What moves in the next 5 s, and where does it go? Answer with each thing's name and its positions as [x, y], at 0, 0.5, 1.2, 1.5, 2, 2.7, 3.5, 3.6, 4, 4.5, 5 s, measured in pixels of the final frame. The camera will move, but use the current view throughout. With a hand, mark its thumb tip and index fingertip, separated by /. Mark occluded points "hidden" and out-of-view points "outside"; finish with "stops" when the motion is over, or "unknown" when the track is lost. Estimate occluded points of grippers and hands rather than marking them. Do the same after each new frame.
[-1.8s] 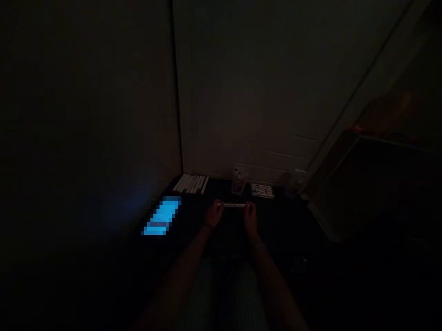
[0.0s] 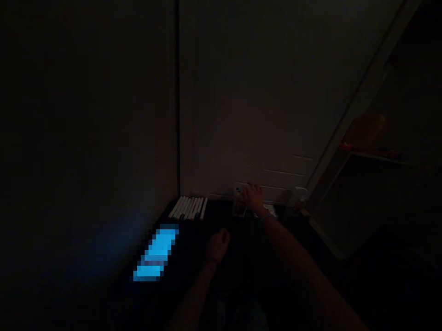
white marker pen: [204, 208] [204, 208] [204, 208] [204, 208] [204, 208] [204, 208] [214, 210] [215, 211] [221, 218] [240, 230] [238, 232]
left hand: [229, 234]/[229, 238] [229, 235]/[229, 238] [229, 235]/[229, 238] [229, 235]/[229, 238] [229, 235]/[229, 238] [224, 230]/[226, 233] [206, 230]/[211, 230] [207, 230]/[211, 230] [209, 227]/[207, 225] [228, 230]/[228, 235] [223, 227]/[226, 232]
right hand: [245, 191]/[244, 187] [257, 195]/[253, 189] [257, 195]/[252, 193] [251, 195]/[247, 191] [246, 193]/[242, 188] [226, 198]/[225, 190] [216, 223]/[215, 216] [216, 223]/[215, 217] [237, 223]/[233, 219] [259, 232]/[253, 231] [255, 233]/[251, 235]

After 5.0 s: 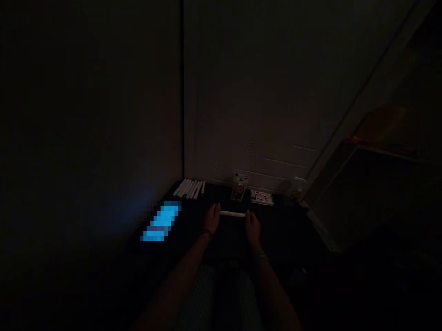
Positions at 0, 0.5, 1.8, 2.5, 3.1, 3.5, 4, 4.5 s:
left hand: [219, 207]/[221, 211] [220, 208]/[221, 209] [224, 210]/[223, 213] [226, 213]/[223, 212] [223, 211]/[223, 214] [227, 212]/[223, 214] [223, 211]/[223, 214] [222, 211]/[223, 214]

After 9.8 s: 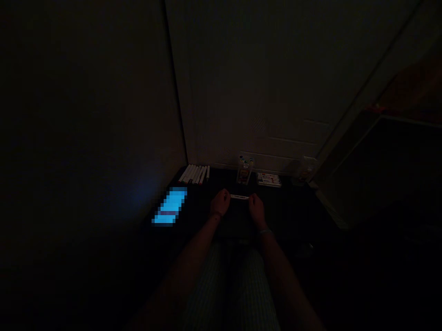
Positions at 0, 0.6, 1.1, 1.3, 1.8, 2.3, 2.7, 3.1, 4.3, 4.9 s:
white marker pen: [239, 197] [239, 195] [239, 193] [239, 192] [255, 175] [254, 148] [246, 147] [246, 156] hidden hidden
clear plastic marker box: [244, 170] [244, 170] [244, 170] [244, 170] [244, 170] [244, 170] [244, 170] [244, 170] [246, 172] [242, 189]
left hand: [229, 194]/[230, 196] [229, 191]/[229, 192] [227, 190]/[228, 191] [227, 191]/[229, 190] [225, 189]/[228, 193] [226, 190]/[230, 195] [229, 192]/[230, 195] [230, 192]/[231, 195] [232, 193]/[229, 192] [243, 206]/[239, 194]
right hand: [252, 198]/[249, 200] [243, 199]/[245, 193] [252, 196]/[249, 193] [255, 194]/[253, 192] [273, 180]/[270, 178] [263, 138]/[261, 136] [253, 136]/[252, 134] [250, 145]/[248, 144] [242, 168]/[252, 159] [253, 190]/[260, 182]

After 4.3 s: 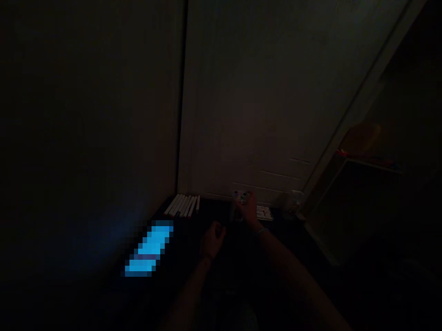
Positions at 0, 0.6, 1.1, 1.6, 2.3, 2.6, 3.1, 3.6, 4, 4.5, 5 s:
clear plastic marker box: [240, 205] [236, 225] [238, 226] [238, 226] [237, 225] [237, 225] [237, 226] [240, 224] [282, 201] [283, 198] [280, 199]
left hand: [226, 229]/[223, 228] [238, 245]/[233, 230] [238, 249]/[232, 232] [239, 248]/[233, 232] [239, 248]/[233, 233] [239, 247]/[233, 233] [239, 247]/[232, 232] [235, 246]/[233, 232] [238, 244]/[234, 230] [236, 240]/[234, 232] [235, 240]/[234, 232]
right hand: [238, 201]/[248, 192] [250, 227]/[256, 217] [247, 201]/[239, 205] [250, 223]/[249, 207] [244, 236]/[244, 213] [242, 235]/[239, 217] [246, 226]/[240, 216] [233, 237]/[245, 217] [279, 205]/[292, 193] [280, 199]/[288, 190] [278, 197]/[285, 189]

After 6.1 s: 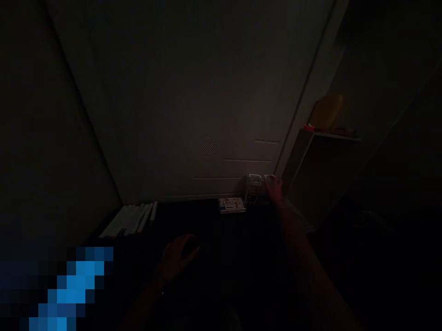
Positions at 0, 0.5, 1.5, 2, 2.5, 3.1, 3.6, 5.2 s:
clear plastic marker box: [269, 186] [269, 198] [203, 227] [205, 228] [201, 226] [206, 200] [205, 200] [203, 205]
left hand: [197, 249]/[198, 239] [200, 253]/[198, 239] [197, 258]/[193, 231] [198, 260]/[194, 231] unknown
right hand: [267, 181]/[271, 176] [261, 202]/[268, 190] [200, 227]/[195, 214] unknown

